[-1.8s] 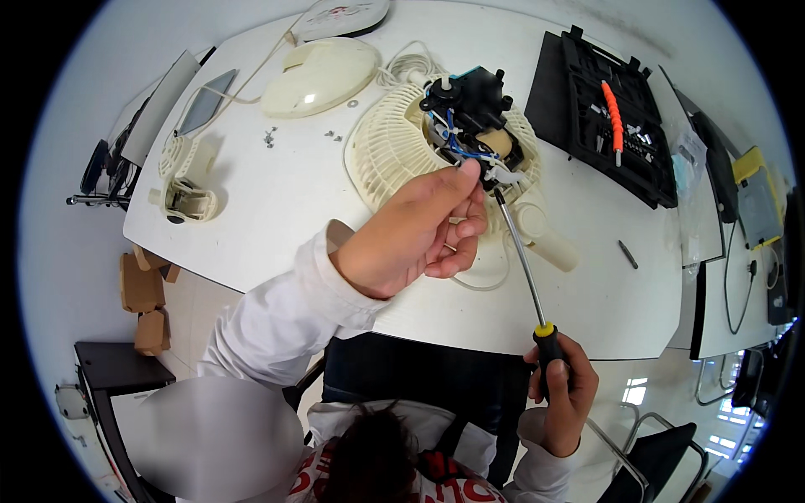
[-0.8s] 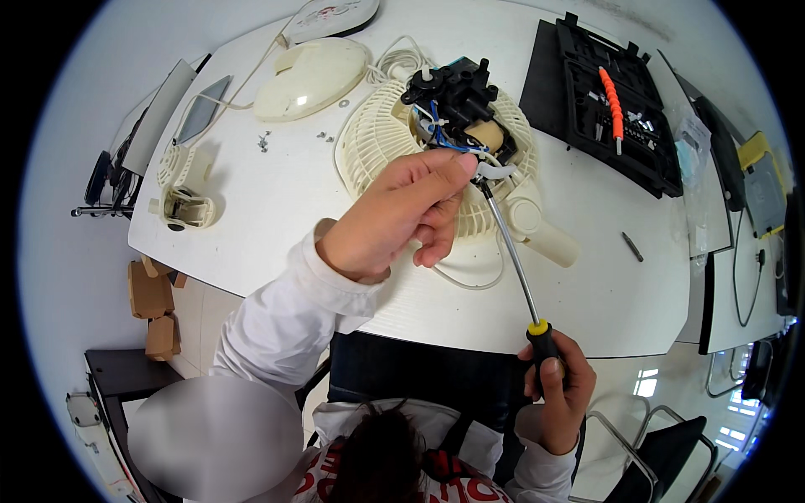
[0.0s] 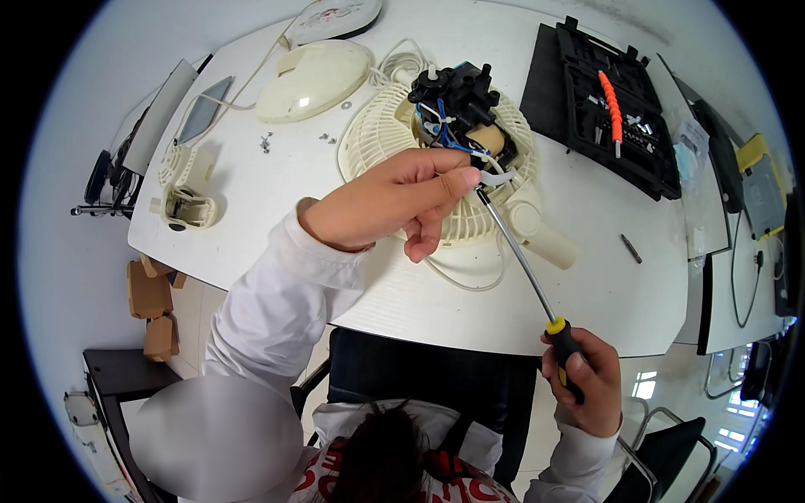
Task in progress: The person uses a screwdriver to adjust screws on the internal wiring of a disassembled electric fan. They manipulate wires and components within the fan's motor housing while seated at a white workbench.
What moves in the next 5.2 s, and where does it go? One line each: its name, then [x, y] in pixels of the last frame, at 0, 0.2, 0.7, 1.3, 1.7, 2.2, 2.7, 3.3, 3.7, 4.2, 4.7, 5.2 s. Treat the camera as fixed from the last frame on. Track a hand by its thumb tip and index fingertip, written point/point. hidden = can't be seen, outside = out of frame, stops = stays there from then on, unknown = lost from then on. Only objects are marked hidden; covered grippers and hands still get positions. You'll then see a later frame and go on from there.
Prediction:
black and yellow screwdriver: [551, 314] [561, 302] [563, 307] [574, 309] [577, 307] [573, 302] [570, 295] [566, 293] [567, 292] [573, 292] [561, 303] [564, 304]
left hand: [477, 172]/[434, 203] [479, 173]/[438, 205] [477, 167]/[447, 202] [473, 167]/[442, 207] [476, 162]/[442, 209] [475, 168]/[445, 206] [475, 166]/[447, 205] [468, 166]/[443, 209] [465, 157]/[446, 204] [464, 160]/[447, 209] [463, 172]/[449, 210] [468, 185]/[470, 210]
right hand: [565, 358]/[549, 340] [567, 335]/[577, 315] [583, 333]/[564, 338] [578, 349]/[610, 328] [577, 349]/[610, 328] [573, 343]/[604, 323] [589, 325]/[592, 314] [577, 328]/[579, 314] [583, 330]/[580, 320] [580, 333]/[594, 307] [604, 309]/[560, 340] [598, 307]/[563, 338]

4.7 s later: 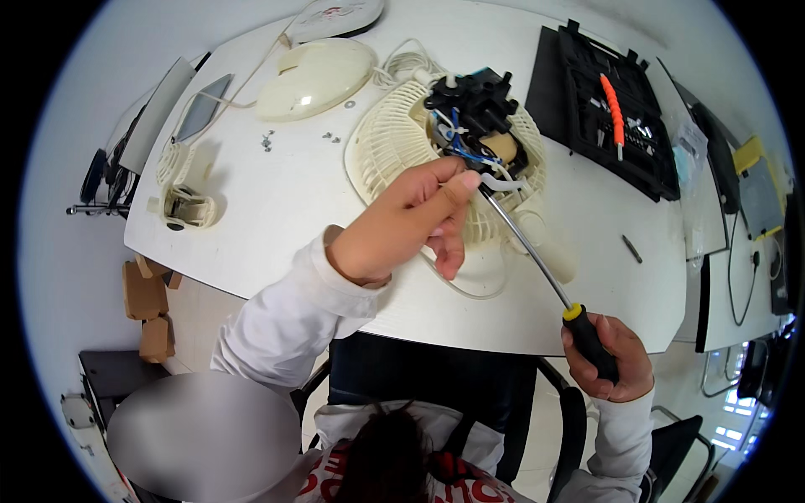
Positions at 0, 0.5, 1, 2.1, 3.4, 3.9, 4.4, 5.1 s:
black and yellow screwdriver: [566, 303] [568, 304] [558, 311] [586, 135] [590, 103] [563, 109] [560, 107] [511, 95]
curved gray link arm with black end: [499, 184] [501, 187] [500, 187] [513, 161] [544, 158] [524, 183] [521, 185] [485, 175]
left hand: [474, 173]/[459, 210] [478, 186]/[479, 211] [478, 185]/[477, 217] [487, 162]/[482, 169] [495, 141]/[512, 103] [467, 147]/[486, 109] [496, 288]/[502, 233] [510, 285]/[479, 220]
right hand: [608, 308]/[565, 339] [601, 306]/[567, 337] [595, 332]/[555, 349] [539, 204]/[567, 174] [553, 142]/[566, 128] [528, 167]/[541, 144] [515, 180]/[535, 146] [483, 179]/[509, 143]

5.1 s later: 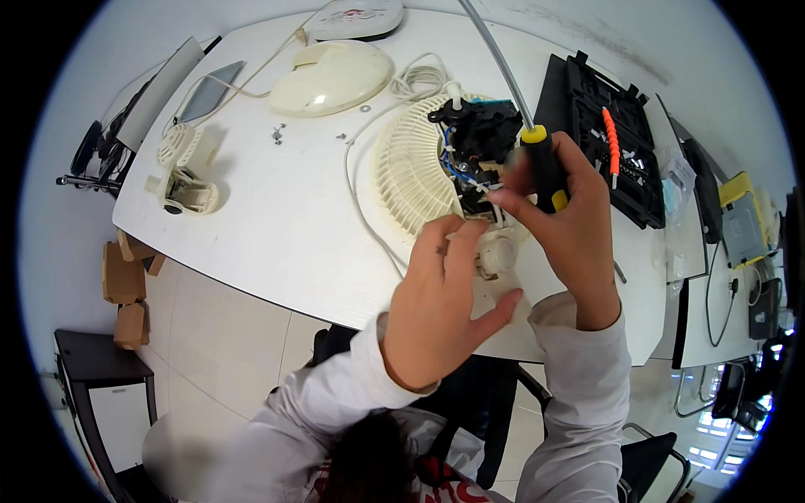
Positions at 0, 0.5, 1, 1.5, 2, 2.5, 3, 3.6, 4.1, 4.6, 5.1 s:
black and yellow screwdriver: [530, 123] [537, 128] [581, 136] [594, 151] [583, 145] [547, 135] [554, 138] [570, 135] [543, 134] [532, 137] [532, 134]
cream fan head with exposed black motor: [465, 167] [471, 170] [474, 169] [474, 169] [473, 170] [471, 170] [484, 170] [479, 168] [475, 169] stops
curved gray link arm with black end: [498, 192] [510, 188] [542, 191] [537, 197] [529, 196] [513, 190] [517, 189] [526, 195] [518, 196] stops
left hand: [510, 294]/[489, 232] [512, 273]/[488, 204] [478, 282]/[490, 223] [522, 287]/[520, 284] [517, 294]/[513, 290] [515, 296]/[513, 289] [480, 170]/[503, 134] [487, 153]/[505, 140] [492, 149]/[509, 138] [491, 156]/[510, 141] [498, 175]/[513, 144]
right hand: [496, 195]/[522, 165] [511, 191]/[531, 163] [543, 175]/[561, 157] [548, 178]/[561, 168] [529, 192]/[546, 171] [510, 188]/[528, 172] [513, 183]/[520, 163] [535, 160]/[520, 156] [510, 173]/[521, 160] [512, 180]/[525, 169] [507, 182]/[517, 168]

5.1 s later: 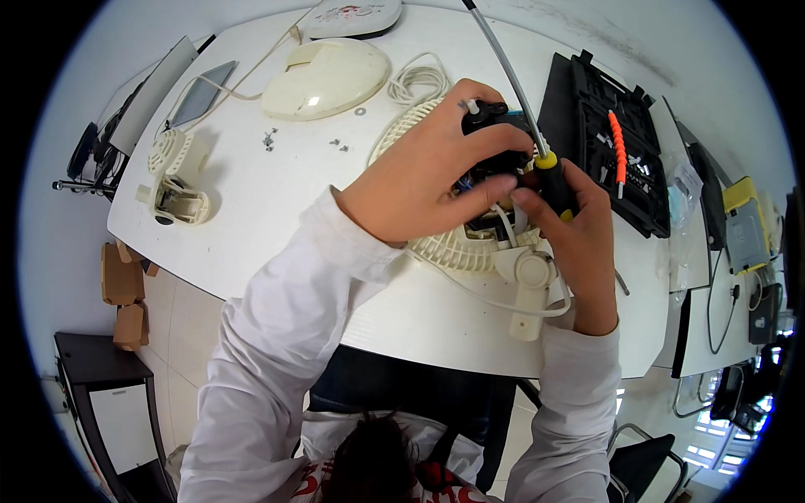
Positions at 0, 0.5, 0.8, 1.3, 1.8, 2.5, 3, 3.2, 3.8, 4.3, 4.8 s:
black and yellow screwdriver: [542, 150] [566, 145] [565, 145] [558, 153] [555, 153] [611, 228] [594, 299] [589, 310] [589, 320] stops
curved gray link arm with black end: [519, 214] [514, 217] [506, 218] [500, 220] [495, 220] hidden hidden hidden hidden hidden hidden
small metal screw: hidden hidden hidden hidden hidden hidden hidden hidden [253, 135] [263, 136] [218, 85]
left hand: [502, 189]/[520, 155] [497, 205]/[522, 164] [487, 203]/[517, 173] [477, 194]/[505, 173] [471, 197]/[496, 183] [513, 207]/[514, 190] [533, 209]/[536, 195] [535, 207]/[543, 191] [558, 207]/[577, 187] [566, 216]/[588, 191] [575, 198]/[595, 166]
right hand: [512, 194]/[522, 178] [509, 193]/[528, 175] [503, 196]/[526, 183] [509, 205]/[516, 189] [505, 205]/[514, 189] [618, 274]/[627, 244] [605, 313]/[619, 276] [599, 310]/[613, 273] [374, 69]/[334, 39] [291, 122]/[289, 122] [266, 58]/[263, 59]

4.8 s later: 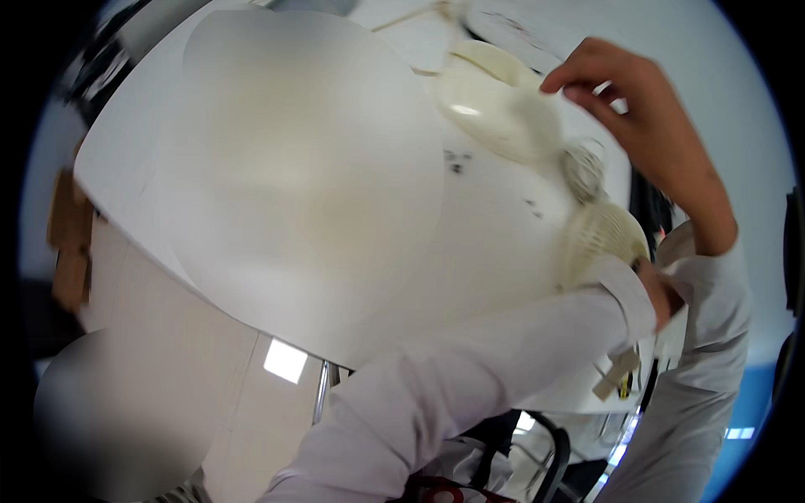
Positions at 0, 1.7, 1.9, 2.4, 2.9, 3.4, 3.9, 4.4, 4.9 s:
left hand: [648, 301]/[662, 282] [634, 303]/[650, 301] [634, 299]/[648, 299] [634, 296]/[648, 300] [635, 297]/[648, 300] [631, 296]/[647, 299] stops
right hand: [570, 92]/[557, 83] [626, 307]/[637, 308] [626, 306]/[638, 306] [624, 305]/[633, 304] [625, 309]/[640, 302] [625, 308]/[638, 308] [630, 306]/[638, 304] stops

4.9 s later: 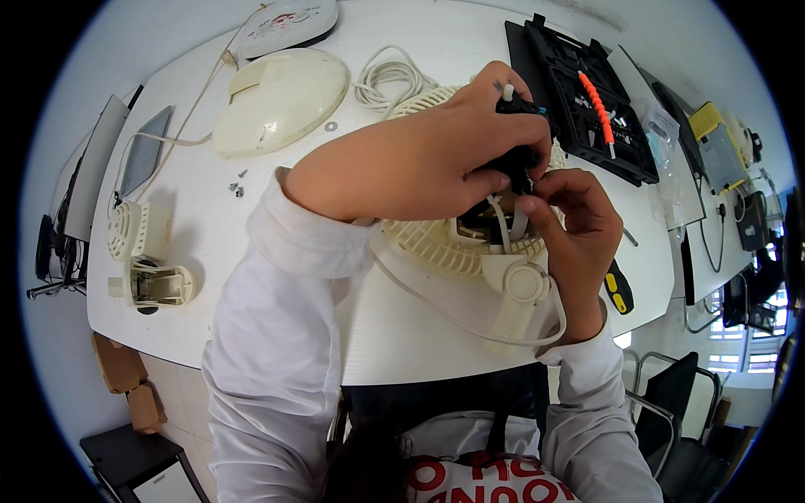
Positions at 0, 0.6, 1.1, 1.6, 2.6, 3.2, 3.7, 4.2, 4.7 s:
left hand: [488, 182]/[524, 170] [499, 190]/[526, 172] stops
right hand: [515, 200]/[537, 184] [517, 214]/[541, 186] [513, 221]/[536, 196] [513, 216]/[537, 196] [517, 211]/[539, 195] stops

